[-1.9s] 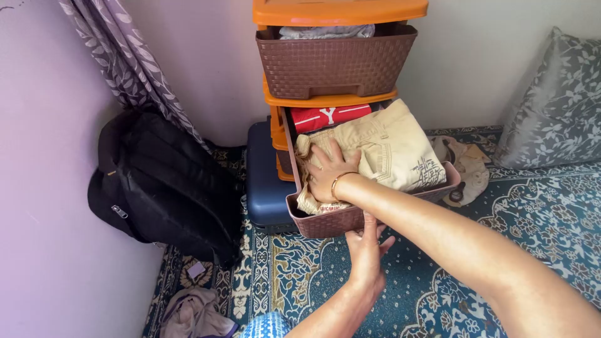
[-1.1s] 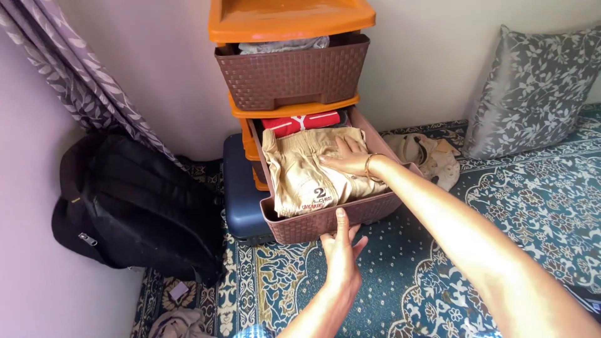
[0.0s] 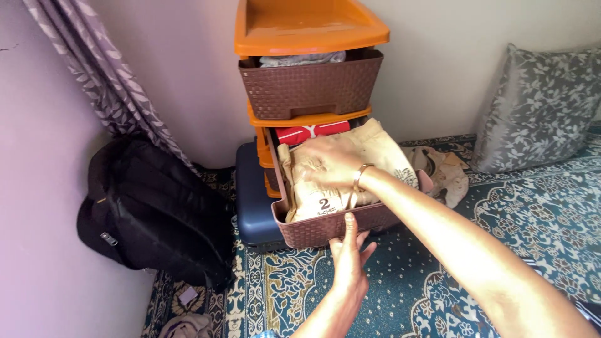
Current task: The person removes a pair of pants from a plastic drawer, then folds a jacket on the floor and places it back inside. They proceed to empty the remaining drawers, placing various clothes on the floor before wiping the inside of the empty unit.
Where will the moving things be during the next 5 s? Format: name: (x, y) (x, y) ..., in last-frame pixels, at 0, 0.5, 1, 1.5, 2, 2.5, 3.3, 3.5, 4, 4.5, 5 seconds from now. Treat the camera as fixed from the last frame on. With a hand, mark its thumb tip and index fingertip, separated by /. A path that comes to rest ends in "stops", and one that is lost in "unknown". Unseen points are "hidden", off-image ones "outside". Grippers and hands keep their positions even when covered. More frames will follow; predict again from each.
beige folded pants: (343, 169) (335, 174) (325, 161) (316, 166) stops
brown woven plastic drawer: (343, 218) (344, 217) (329, 196) (321, 182) hidden hidden (326, 196) stops
black and white varsity jacket: (584, 310) (584, 310) (584, 310) (584, 310) (584, 310) outside outside outside outside (393, 322) outside
left hand: (348, 217)/(345, 222) (349, 216)/(345, 221) (323, 192)/(327, 199) (312, 168)/(320, 180) (443, 290)/(437, 294) outside/(436, 332) outside/(432, 301) outside/(402, 316) (394, 302)/(403, 303) (324, 298)/(348, 272) (308, 285)/(308, 272)
right hand: (305, 176)/(300, 150) (323, 164)/(331, 132) (309, 154)/(314, 141) (414, 240)/(406, 215) (500, 305)/(501, 299) outside (458, 300)/(443, 299) (416, 292)/(403, 300) outside/(389, 312) (443, 292)/(439, 285) (424, 321)/(424, 321)

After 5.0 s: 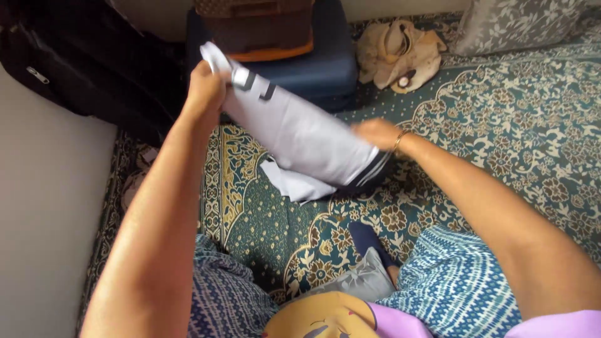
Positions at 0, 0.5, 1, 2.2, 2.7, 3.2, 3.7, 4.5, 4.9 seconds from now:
black and white varsity jacket: (300, 141) (303, 221) (307, 206) (358, 136) (359, 138) (345, 107) outside (334, 165) (331, 136)
left hand: (227, 67)/(233, 65) (258, 191)/(259, 187) (280, 199)/(266, 190) (298, 148)/(295, 124) (310, 150)/(319, 144) (237, 95)/(227, 93) (246, 3)/outside (261, 152)/(250, 157) (249, 113)/(248, 116)
right hand: (346, 131)/(351, 137) (349, 184)/(345, 183) (335, 212)/(335, 195) (387, 154)/(398, 139) (390, 153)/(411, 135) (420, 50)/(424, 44) outside (390, 151)/(393, 133) (404, 113)/(409, 109)

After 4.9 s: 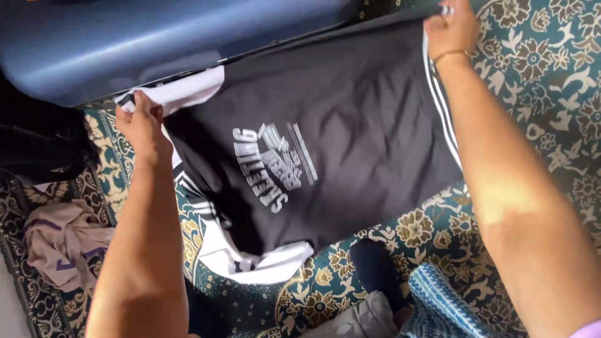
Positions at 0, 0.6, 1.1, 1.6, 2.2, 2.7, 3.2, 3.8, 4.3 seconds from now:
black and white varsity jacket: (305, 150) (304, 156) (310, 163) (311, 168) (335, 185) (312, 176) (314, 180) (309, 181) (313, 175)
left hand: (138, 91)/(140, 94) (242, 226)/(230, 221) (222, 241)/(196, 241) (306, 279)/(308, 261) (334, 198)/(326, 175) (251, 170)/(224, 149) (258, 169)/(243, 146) (260, 173)/(246, 150) (317, 291)/(310, 270)
right hand: (432, 19)/(443, 8) (432, 143)/(444, 145) (453, 144)/(468, 130) (451, 179)/(443, 172) (353, 190)/(349, 177) (365, 98)/(377, 68) (342, 76)/(352, 47) (414, 171)/(426, 140) (455, 201)/(441, 190)

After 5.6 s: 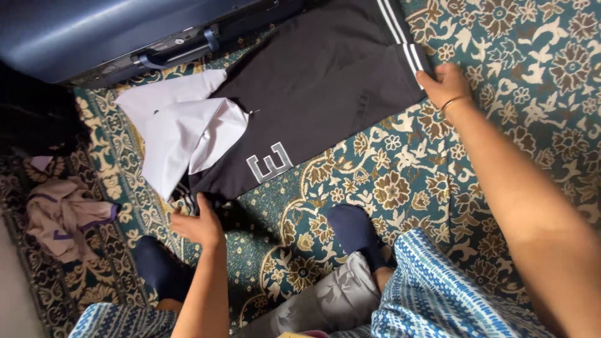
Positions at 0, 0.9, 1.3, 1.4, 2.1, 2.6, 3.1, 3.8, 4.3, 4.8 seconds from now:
black and white varsity jacket: (286, 108) (312, 157) (323, 109) (321, 111) (328, 146) (321, 141) (325, 150) (304, 145) (312, 150) (308, 145)
left hand: (204, 195)/(188, 204) (219, 121)/(206, 92) (224, 70)/(200, 50) (263, 104)/(252, 76) (284, 174)/(276, 169) (246, 175)/(214, 159) (264, 204)/(219, 162) (256, 204)/(209, 162) (257, 205)/(211, 163) (259, 200)/(216, 158)
right hand: (419, 76)/(437, 64) (440, 94)/(444, 72) (450, 29)/(454, 21) (414, 66)/(420, 61) (380, 162)/(387, 159) (346, 135)/(351, 100) (257, 123)/(241, 95) (349, 111)/(351, 76) (388, 104)/(402, 68) (412, 171)/(423, 140)

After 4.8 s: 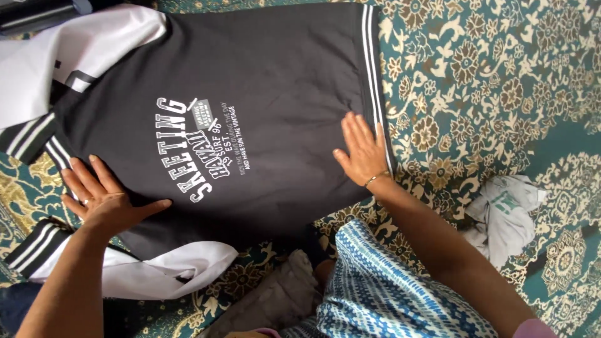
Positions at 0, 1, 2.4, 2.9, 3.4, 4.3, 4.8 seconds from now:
black and white varsity jacket: (221, 131) (213, 130) (218, 134) (246, 140) (228, 142) (229, 146) (217, 138)
left hand: (167, 205)/(91, 160) (160, 205)/(81, 162) (168, 212)/(85, 174) (179, 214)/(99, 171) (179, 213)/(101, 171) (173, 212)/(98, 167) (170, 170)/(123, 149)
right hand: (335, 149)/(342, 116) (375, 129)/(388, 123) (258, 95)/(247, 59) (205, 111)/(183, 84) (131, 171)/(95, 138) (202, 127)/(168, 95) (282, 72)/(287, 35)

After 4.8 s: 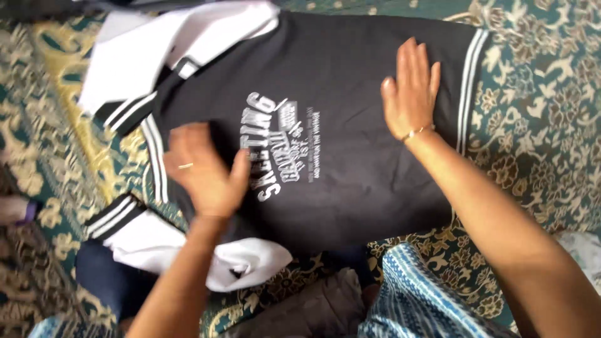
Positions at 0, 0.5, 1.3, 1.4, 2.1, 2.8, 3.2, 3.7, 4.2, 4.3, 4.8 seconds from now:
black and white varsity jacket: (305, 136) (312, 129) (326, 125) (326, 125) (323, 134) (317, 122) (323, 116) (310, 104) (317, 111) stops
left hand: (256, 158)/(219, 128) (212, 60)/(192, 42) (310, 149)/(298, 113) (311, 173)/(304, 140) (294, 248)/(291, 226) (195, 212)/(201, 192) (252, 144)/(252, 106) (255, 189)/(237, 158) (237, 191)/(215, 172) (207, 193)/(182, 186) (188, 188)/(174, 187)
right hand: (384, 84)/(401, 48) (398, 82)/(421, 43) (408, 127)/(427, 92) (380, 166)/(386, 129) (394, 228)/(387, 197) (423, 172)/(409, 163) (424, 123)/(423, 106) (401, 151)/(424, 120) (333, 169)/(338, 127) stops

